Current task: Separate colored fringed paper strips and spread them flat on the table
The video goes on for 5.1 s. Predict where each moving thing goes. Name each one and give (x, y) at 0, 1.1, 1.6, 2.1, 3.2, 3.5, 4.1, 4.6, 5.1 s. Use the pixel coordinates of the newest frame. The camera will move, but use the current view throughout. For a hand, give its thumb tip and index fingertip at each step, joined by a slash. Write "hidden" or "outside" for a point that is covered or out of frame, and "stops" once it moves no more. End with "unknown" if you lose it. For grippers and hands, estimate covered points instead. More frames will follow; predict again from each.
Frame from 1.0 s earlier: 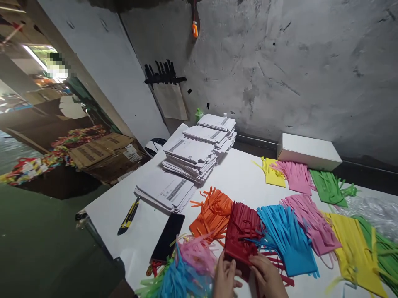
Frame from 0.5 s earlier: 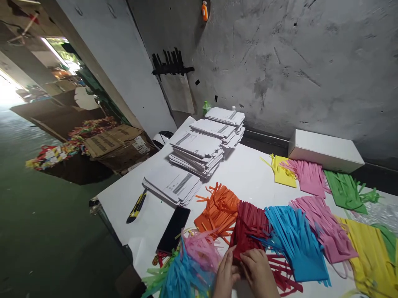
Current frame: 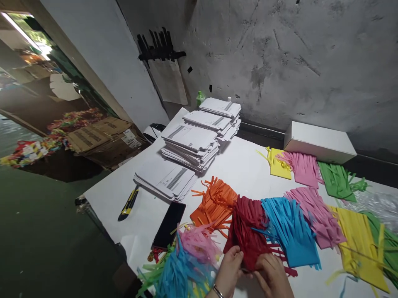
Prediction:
red fringed paper sheet: (251, 248) (262, 258) (261, 260) (282, 257) outside outside outside outside outside
left hand: (246, 249)/(244, 253) (259, 264)/(256, 261) unknown
right hand: (255, 269)/(257, 271) (271, 278)/(272, 277) (274, 285)/(269, 268) (329, 272)/(319, 268) outside outside outside outside outside

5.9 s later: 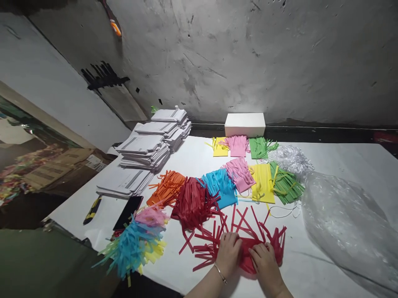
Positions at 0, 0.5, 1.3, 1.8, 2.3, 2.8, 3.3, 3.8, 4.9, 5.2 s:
left hand: (237, 246)/(242, 243) (234, 247)/(237, 250) (237, 242)/(238, 236) (239, 254)/(239, 257) (237, 253)/(239, 256) (234, 250)/(237, 251) (239, 253)/(239, 254) (238, 252)/(239, 252) (241, 250)/(241, 252) (241, 246)/(239, 245)
right hand: (254, 253)/(248, 251) (259, 250)/(256, 250) (252, 246)/(247, 249) (253, 255)/(248, 253) (255, 255)/(249, 250) (258, 249)/(256, 251) (248, 254)/(244, 257) (245, 251)/(241, 255) (254, 253)/(247, 252) (249, 251)/(244, 252)

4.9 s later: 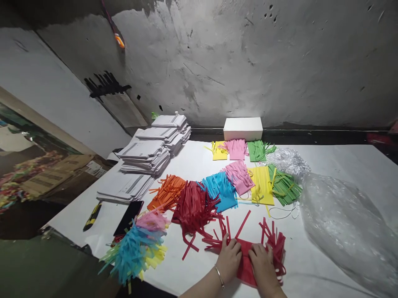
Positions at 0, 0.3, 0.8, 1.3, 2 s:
red fringed paper sheet: (246, 261) (245, 259) (258, 256) (246, 239) (233, 216)
red fringed paper tassel: hidden hidden hidden (359, 235) (295, 280)
left hand: (243, 253)/(242, 255) (243, 249)/(241, 248) (245, 267)/(250, 258) (241, 256)/(247, 239) (308, 280)/(294, 282)
right hand: (255, 255)/(248, 255) (250, 253)/(245, 255) (273, 228)/(271, 228) (379, 247)/(371, 237) (312, 281)/(304, 275)

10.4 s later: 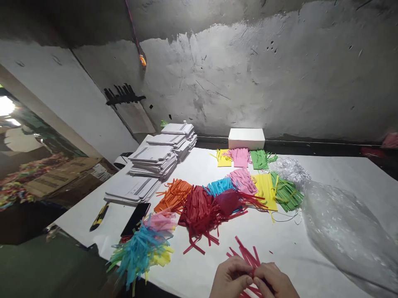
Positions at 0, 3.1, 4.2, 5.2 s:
red fringed paper sheet: (229, 203) (229, 203) (252, 272) (249, 267)
red fringed paper tassel: (250, 269) (182, 258) (150, 265) (150, 265)
left hand: (253, 280)/(252, 273) (151, 249)/(157, 247) (251, 291)/(247, 291) (236, 258)/(237, 262)

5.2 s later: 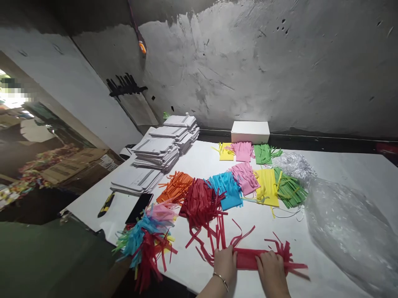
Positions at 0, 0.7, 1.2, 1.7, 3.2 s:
left hand: (233, 251)/(235, 255) (238, 256)/(238, 250) (233, 260)/(236, 262) (231, 252)/(232, 252) (234, 260)/(236, 261)
right hand: (259, 257)/(259, 264) (253, 265)/(246, 262) (258, 263)/(256, 264) (255, 257)/(250, 254) (247, 259)/(243, 263)

